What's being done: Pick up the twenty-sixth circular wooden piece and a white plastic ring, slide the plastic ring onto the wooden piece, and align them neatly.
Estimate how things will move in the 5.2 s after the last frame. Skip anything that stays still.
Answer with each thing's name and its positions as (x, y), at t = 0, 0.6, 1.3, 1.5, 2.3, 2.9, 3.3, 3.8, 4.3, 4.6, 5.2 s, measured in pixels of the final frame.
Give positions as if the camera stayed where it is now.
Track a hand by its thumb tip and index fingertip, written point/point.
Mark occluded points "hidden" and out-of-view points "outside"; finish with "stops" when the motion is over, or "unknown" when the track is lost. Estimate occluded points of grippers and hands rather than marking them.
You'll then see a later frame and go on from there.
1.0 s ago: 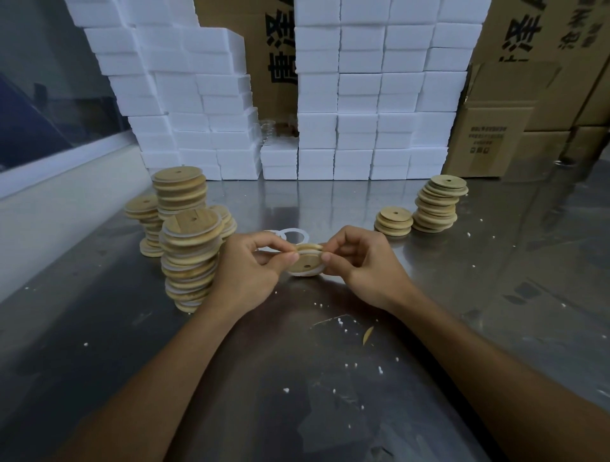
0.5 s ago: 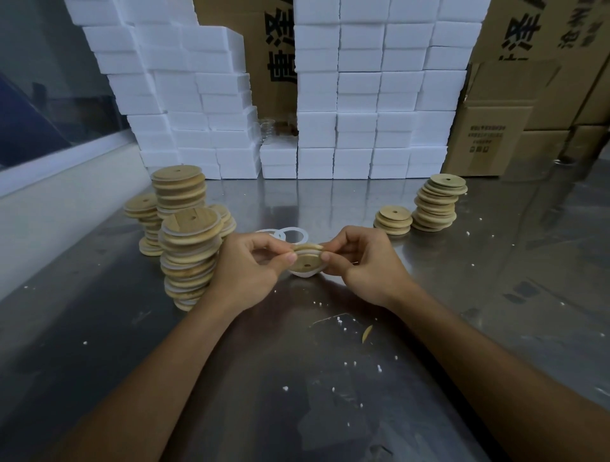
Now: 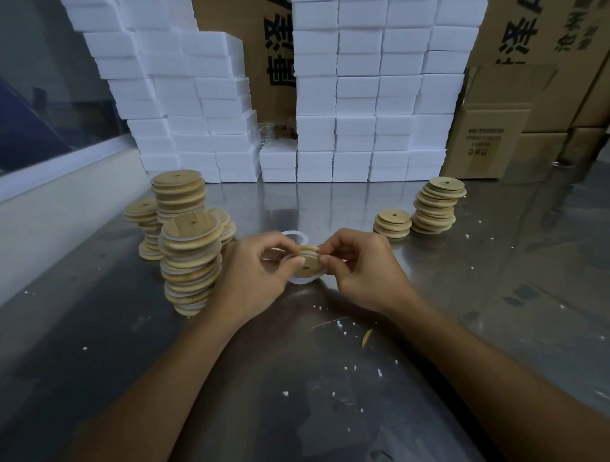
white plastic ring: (306, 269) (301, 268) (305, 265) (302, 268) (304, 267) (301, 267) (300, 266) (305, 266) (305, 264) (304, 261) (308, 255)
left hand: (304, 258)/(302, 252) (289, 257)/(289, 256) (292, 256)/(293, 250) (297, 254)/(300, 251) (288, 255)/(291, 253) (292, 255)/(294, 255) (289, 256)/(290, 255) (298, 254)/(301, 255) (296, 253)/(298, 255) (293, 250)/(294, 250) (296, 247)/(295, 247)

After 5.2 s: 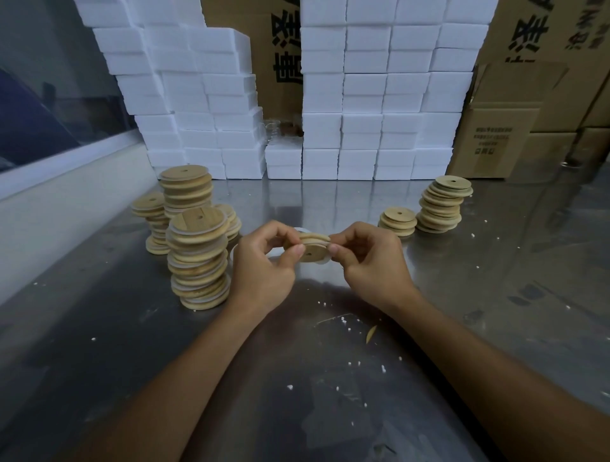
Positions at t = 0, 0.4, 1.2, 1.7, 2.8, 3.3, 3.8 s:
round wooden lid: (314, 248) (303, 246) (311, 249) (313, 249) (317, 236) (190, 189) (194, 213)
white plastic ring: (314, 251) (303, 249) (311, 250) (313, 249) (317, 241) (190, 195) (194, 219)
left hand: (301, 244)/(301, 243) (303, 244)/(304, 245) (299, 242)/(297, 242) (299, 245)/(299, 245) (279, 234)/(293, 244) (267, 256)/(286, 251) (267, 233)/(287, 232)
right hand: (330, 247)/(329, 246) (317, 248)/(318, 246) (330, 247)/(330, 248) (326, 238)/(327, 239) (306, 244)/(320, 221) (172, 197)/(197, 183) (250, 216)/(257, 210)

